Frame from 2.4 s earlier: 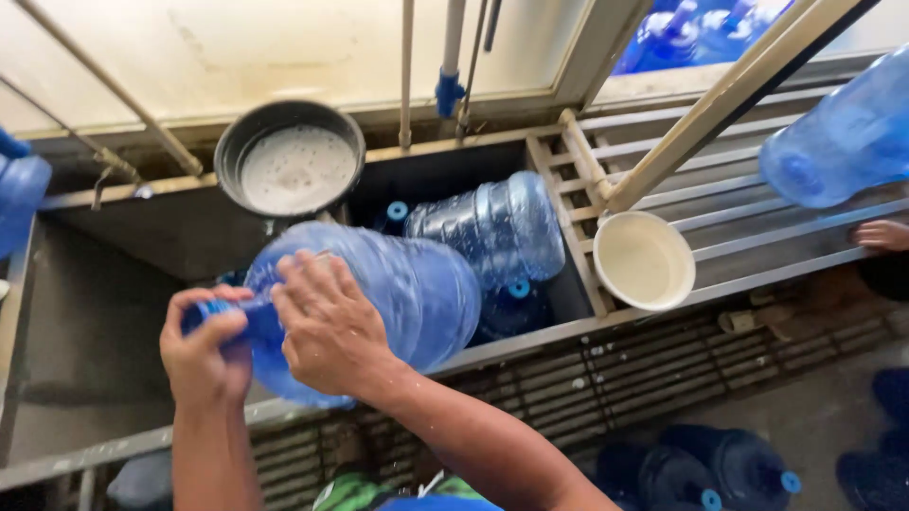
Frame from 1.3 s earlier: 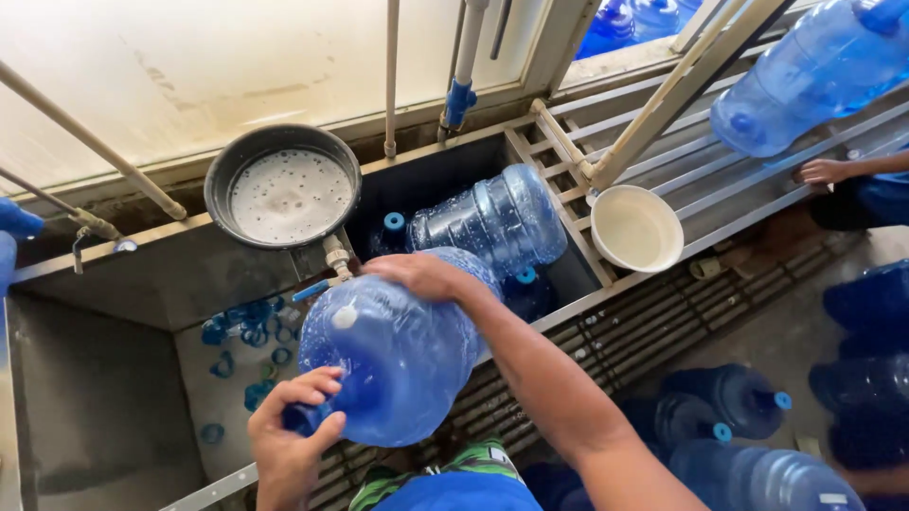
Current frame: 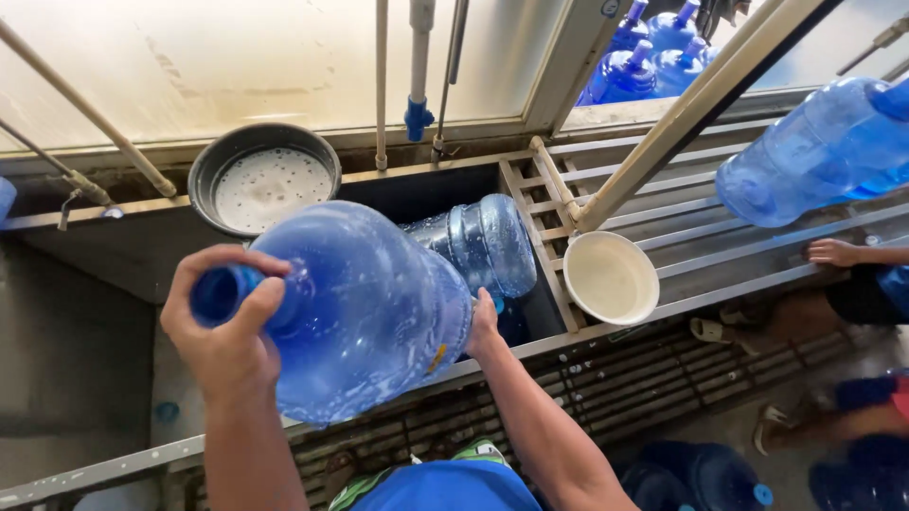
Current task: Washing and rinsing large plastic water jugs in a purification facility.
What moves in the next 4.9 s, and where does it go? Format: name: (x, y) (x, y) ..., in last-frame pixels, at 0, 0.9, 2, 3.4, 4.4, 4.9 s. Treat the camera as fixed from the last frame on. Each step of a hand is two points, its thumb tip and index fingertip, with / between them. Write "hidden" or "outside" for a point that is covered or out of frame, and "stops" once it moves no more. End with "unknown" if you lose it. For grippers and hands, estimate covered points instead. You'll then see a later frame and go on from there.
blue water jug with yellow sticker: (355, 309) (408, 202) (487, 193) stops
small beige scrubbing pad: hidden hidden (509, 314) outside outside outside
left hand: (283, 282)/(249, 258) (292, 212)/(299, 211) (417, 288)/(415, 287) outside outside outside
right hand: (481, 289)/(443, 294) (500, 242)/(512, 219) (498, 321)/(505, 314) outside outside outside

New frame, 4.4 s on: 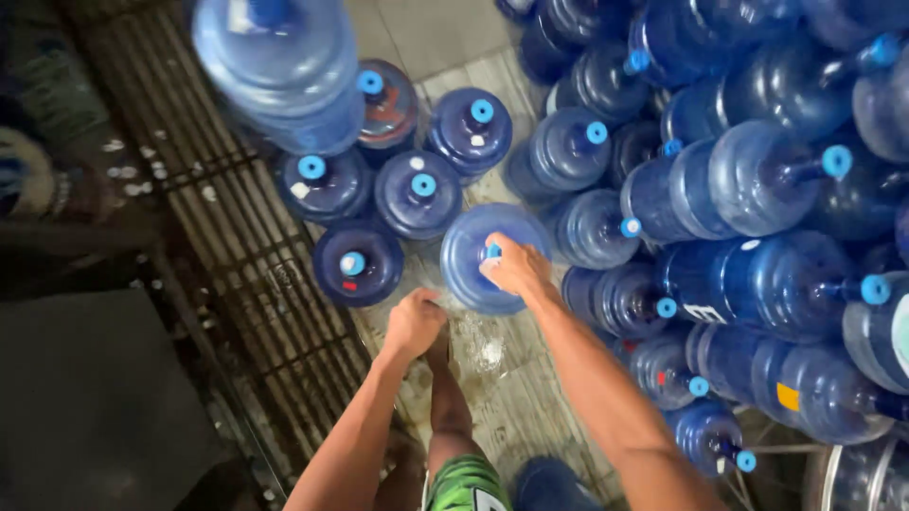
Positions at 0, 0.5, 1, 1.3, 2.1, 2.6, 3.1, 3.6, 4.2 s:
light blue water jug with white print: (494, 258) (265, 504) outside hidden outside outside outside outside outside
small beige scrubbing pad: (493, 255) outside outside outside outside outside hidden hidden outside
left hand: (441, 313)/(437, 300) (328, 473)/(297, 419) outside unknown
right hand: (488, 261)/(486, 243) outside unknown

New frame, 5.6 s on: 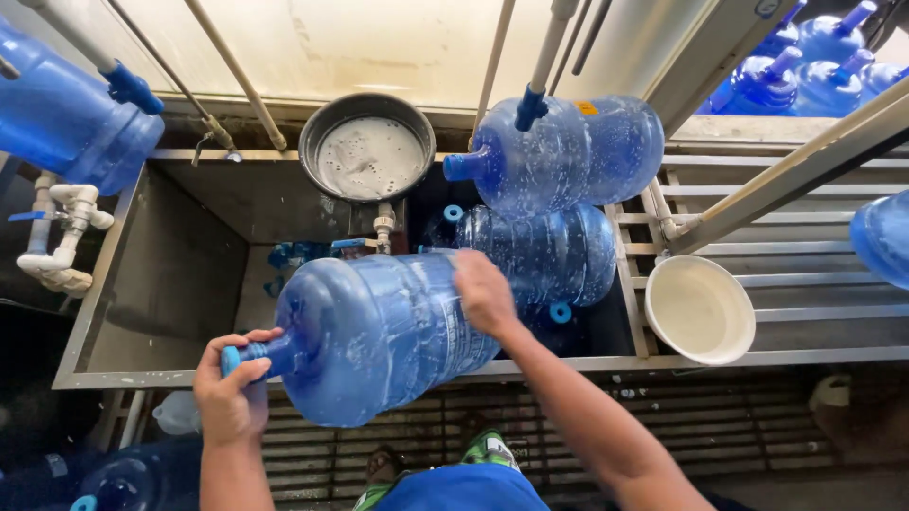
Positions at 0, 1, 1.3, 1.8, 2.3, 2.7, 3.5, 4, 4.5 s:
small beige scrubbing pad: hidden (350, 297) hidden hidden hidden (348, 304) hidden hidden (357, 357)
left hand: (266, 363)/(244, 346) (283, 363)/(257, 351) (248, 335)/(246, 341) (253, 375)/(241, 366) (255, 390)/(240, 382) (299, 370)/(281, 363) (240, 361)/(217, 357) (354, 346)/(343, 344) (273, 319)/(256, 317)
right hand: (456, 265)/(444, 272) (362, 318)/(348, 279) (478, 298)/(499, 272) (462, 280)/(477, 257) (432, 255)/(431, 270) (357, 320)/(349, 280) (486, 294)/(503, 276) (368, 300)/(348, 275) (366, 387)/(353, 333)

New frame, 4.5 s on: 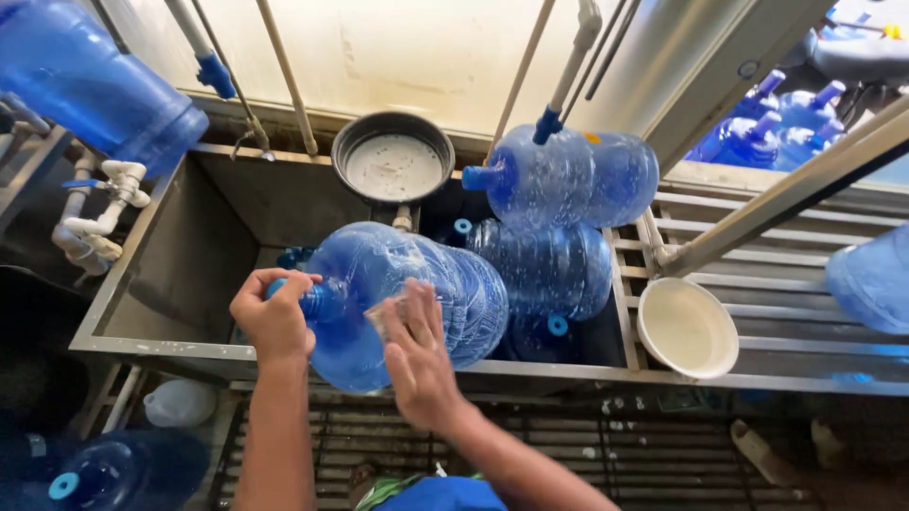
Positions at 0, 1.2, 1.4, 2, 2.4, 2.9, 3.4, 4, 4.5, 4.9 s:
light blue water jug with white print: (401, 304) (418, 286) (421, 276) (458, 274) (481, 302) (464, 301) (463, 296) (559, 293) (599, 303) (592, 325)
small beige scrubbing pad: (386, 315) hidden hidden (450, 292) hidden hidden hidden hidden (646, 393) (603, 429)
left hand: (310, 282)/(297, 278) (334, 244)/(314, 237) (376, 230)/(364, 223) (483, 230)/(478, 223) (537, 267)/(530, 254) (517, 242)/(516, 213) (489, 288)/(499, 256) (586, 244)/(580, 213) (626, 274)/(616, 214) (541, 350)/(547, 318)
right hand: (391, 344)/(386, 294) (463, 304)/(478, 278) (469, 270)/(475, 241) (439, 344)/(432, 297) (514, 238)/(506, 218) (555, 279)/(550, 258) (529, 243)/(509, 227) (608, 382)/(590, 387) (646, 396)/(634, 401) (628, 416)/(610, 414)

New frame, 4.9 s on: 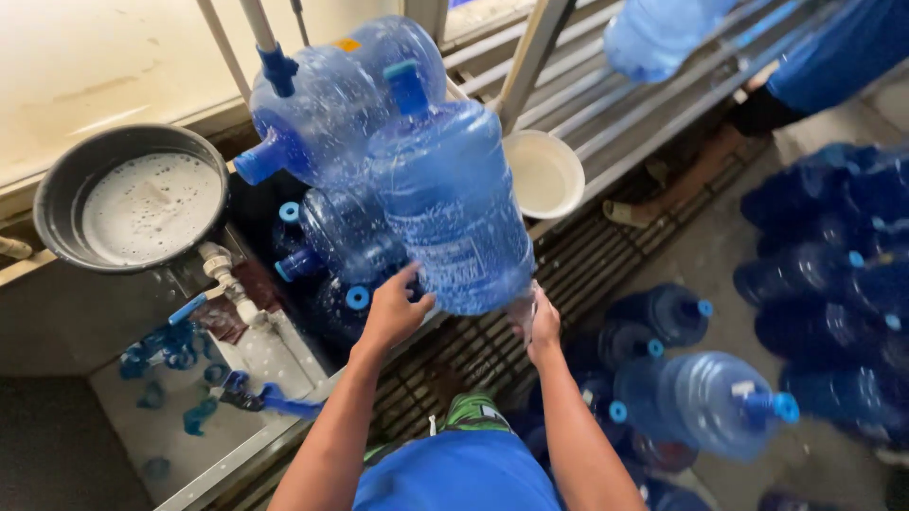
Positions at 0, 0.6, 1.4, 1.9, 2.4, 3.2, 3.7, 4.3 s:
dark blue water jug with red stickers: hidden (558, 476) (582, 489) (557, 496) outside outside outside outside
small beige scrubbing pad: (525, 312) outside outside outside outside (307, 475) (160, 311) (169, 249)
left hand: (432, 299)/(418, 263) (520, 479)/(520, 458) outside/(597, 487) outside/(553, 496) outside outside outside outside
right hand: (536, 288)/(523, 296) outside/(566, 500) outside outside outside (301, 467)/(298, 464) (145, 281)/(152, 282) (173, 272)/(176, 251)

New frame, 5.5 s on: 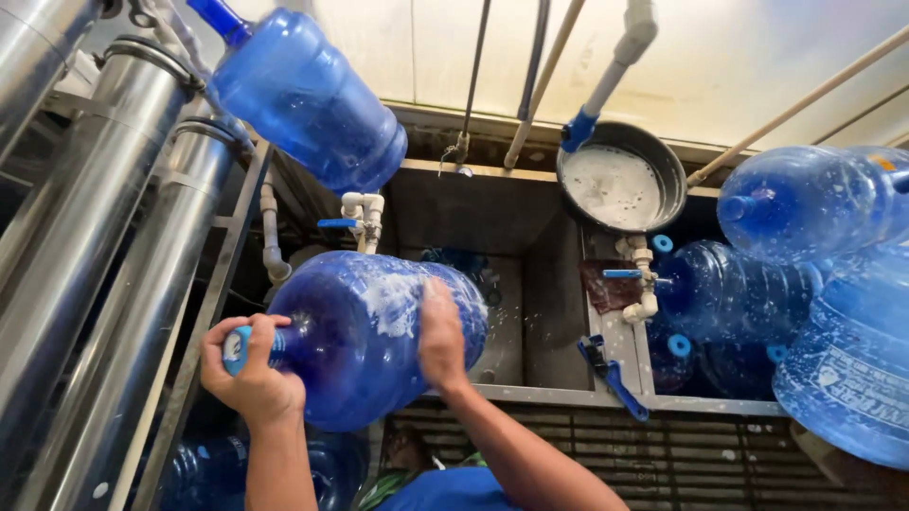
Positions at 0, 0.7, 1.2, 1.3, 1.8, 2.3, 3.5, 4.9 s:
dark blue water jug with red stickers: (372, 338) (353, 344) (346, 341) (345, 341) (374, 338) (354, 337) (333, 331) (335, 327)
left hand: (265, 315)/(250, 326) (197, 350)/(166, 357) (248, 352)/(211, 347) (204, 362)/(169, 358) (308, 334)/(294, 332) (223, 343)/(207, 342) (175, 322)/(134, 308) (176, 309)/(149, 309)
right hand: (431, 310)/(426, 280) (406, 315)/(411, 289) (403, 273)/(384, 260) (450, 287)/(446, 268) (329, 275)/(310, 268) (329, 333)/(336, 283) (447, 298)/(450, 276) (460, 314)/(470, 298)

